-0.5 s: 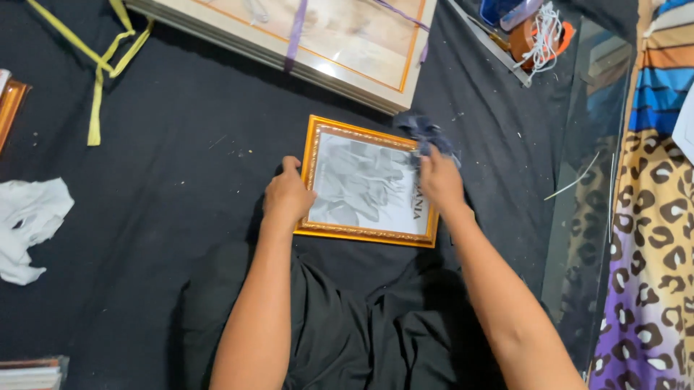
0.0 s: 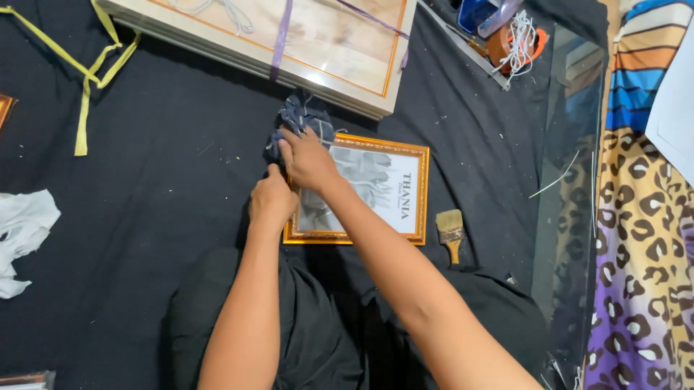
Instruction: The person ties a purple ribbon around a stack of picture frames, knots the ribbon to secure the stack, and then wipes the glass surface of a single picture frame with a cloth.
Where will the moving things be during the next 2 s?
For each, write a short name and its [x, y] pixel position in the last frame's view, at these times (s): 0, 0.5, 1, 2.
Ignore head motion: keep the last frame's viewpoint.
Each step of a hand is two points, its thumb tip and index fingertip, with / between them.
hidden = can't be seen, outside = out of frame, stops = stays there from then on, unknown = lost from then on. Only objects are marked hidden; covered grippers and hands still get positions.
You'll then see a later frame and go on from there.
dark blue plaid cloth: [301, 122] [419, 152] [409, 236] [420, 144]
left hand: [289, 190]/[279, 178] [294, 182]/[273, 182] [292, 180]/[283, 181] [303, 174]/[284, 172]
right hand: [285, 144]/[284, 132] [419, 175]/[421, 160] [377, 255]/[387, 231] [403, 166]/[411, 156]

